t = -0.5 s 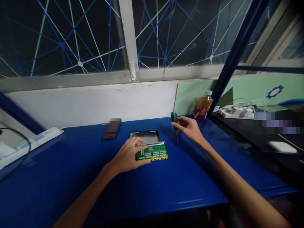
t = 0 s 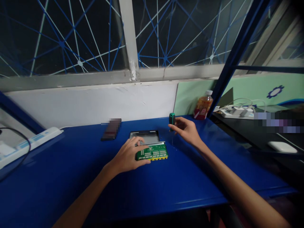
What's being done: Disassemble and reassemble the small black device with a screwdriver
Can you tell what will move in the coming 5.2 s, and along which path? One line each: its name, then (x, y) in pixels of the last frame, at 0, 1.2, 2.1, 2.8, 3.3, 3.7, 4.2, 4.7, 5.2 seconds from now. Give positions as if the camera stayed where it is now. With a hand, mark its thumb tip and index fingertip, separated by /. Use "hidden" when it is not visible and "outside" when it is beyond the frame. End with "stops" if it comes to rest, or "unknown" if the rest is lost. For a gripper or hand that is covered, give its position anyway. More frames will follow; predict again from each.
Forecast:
green and black screwdriver: (172, 123) (165, 128) (167, 127) (169, 127) (156, 125) (152, 129) (150, 132) stops
left hand: (149, 161)/(150, 148) (154, 156)/(155, 159) (153, 154)/(153, 157) (151, 152)/(151, 154) (151, 150)/(155, 151) (151, 150)/(154, 150) (153, 151)/(154, 150) stops
right hand: (171, 126)/(171, 122) (164, 131)/(165, 130) (166, 129)/(166, 128) (166, 130)/(167, 129) (153, 131)/(156, 127) (150, 136)/(152, 130) (149, 141)/(150, 132) (152, 142)/(150, 124) (150, 144)/(150, 126)

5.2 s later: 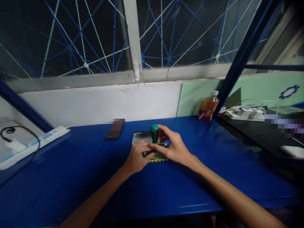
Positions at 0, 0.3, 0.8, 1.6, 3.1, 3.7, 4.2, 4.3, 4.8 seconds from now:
right hand: (153, 146)/(153, 127) (156, 144)/(153, 126) (153, 146)/(154, 129) (153, 147)/(154, 129) (154, 146)/(153, 130) (157, 145)/(152, 131) (153, 147)/(153, 134) (156, 145)/(153, 129) (153, 148)/(153, 131)

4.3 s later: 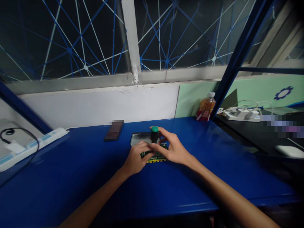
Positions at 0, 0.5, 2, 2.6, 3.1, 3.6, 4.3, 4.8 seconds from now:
green and black screwdriver: (154, 135) (157, 136) (175, 121) (170, 124) (172, 123) (168, 124) stops
left hand: (155, 153)/(157, 152) (155, 153)/(154, 154) (157, 163)/(160, 153) (157, 162)/(160, 153) (158, 160)/(160, 153) (158, 157)/(158, 152) (155, 153)/(156, 154) (156, 154)/(156, 149)
right hand: (153, 146)/(150, 130) (151, 148)/(150, 132) (175, 127)/(174, 121) (173, 131)/(170, 128) (173, 130)/(171, 126) (167, 131)/(170, 127) (163, 135)/(166, 128) (164, 134)/(169, 129)

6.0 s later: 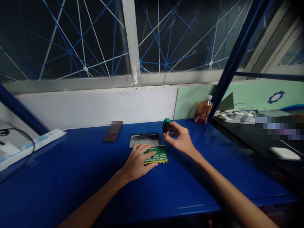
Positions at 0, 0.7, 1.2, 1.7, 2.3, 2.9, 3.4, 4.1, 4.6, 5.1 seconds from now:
left hand: (156, 164)/(158, 153) (160, 157)/(157, 154) (162, 144)/(163, 145) stops
right hand: (165, 135)/(165, 129) (163, 134)/(164, 117) (162, 136)/(164, 118) (164, 135)/(166, 116) (162, 136)/(164, 119) (163, 136)/(164, 122) stops

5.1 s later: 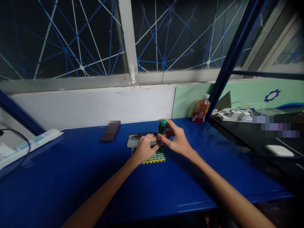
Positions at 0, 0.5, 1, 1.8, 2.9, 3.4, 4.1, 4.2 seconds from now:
right hand: (161, 136)/(160, 122) (159, 136)/(159, 126) (158, 135)/(159, 126) (158, 135)/(158, 126) (160, 136)/(159, 126) (157, 137)/(159, 126) (160, 137)/(157, 128) (159, 137)/(158, 130)

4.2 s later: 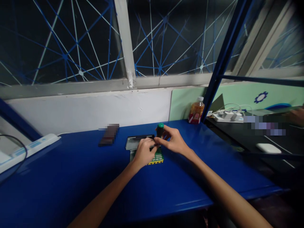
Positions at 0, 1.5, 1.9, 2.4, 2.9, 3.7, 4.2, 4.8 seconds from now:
green and black screwdriver: (160, 132) (170, 123) (169, 127) (169, 127) (168, 126) (140, 128) (139, 131) (138, 132)
left hand: (157, 146)/(159, 148) (161, 147)/(161, 143) (161, 148)/(162, 145) (162, 151)/(163, 148) (165, 156)/(165, 152) (143, 147)/(143, 147) (142, 147)/(144, 147) (141, 147)/(141, 149)
right hand: (157, 138)/(156, 132) (167, 128)/(169, 127) (170, 133)/(172, 133) (169, 133)/(172, 133) (166, 132)/(167, 129) (138, 136)/(142, 133) (139, 139)/(140, 136) (138, 140)/(140, 137)

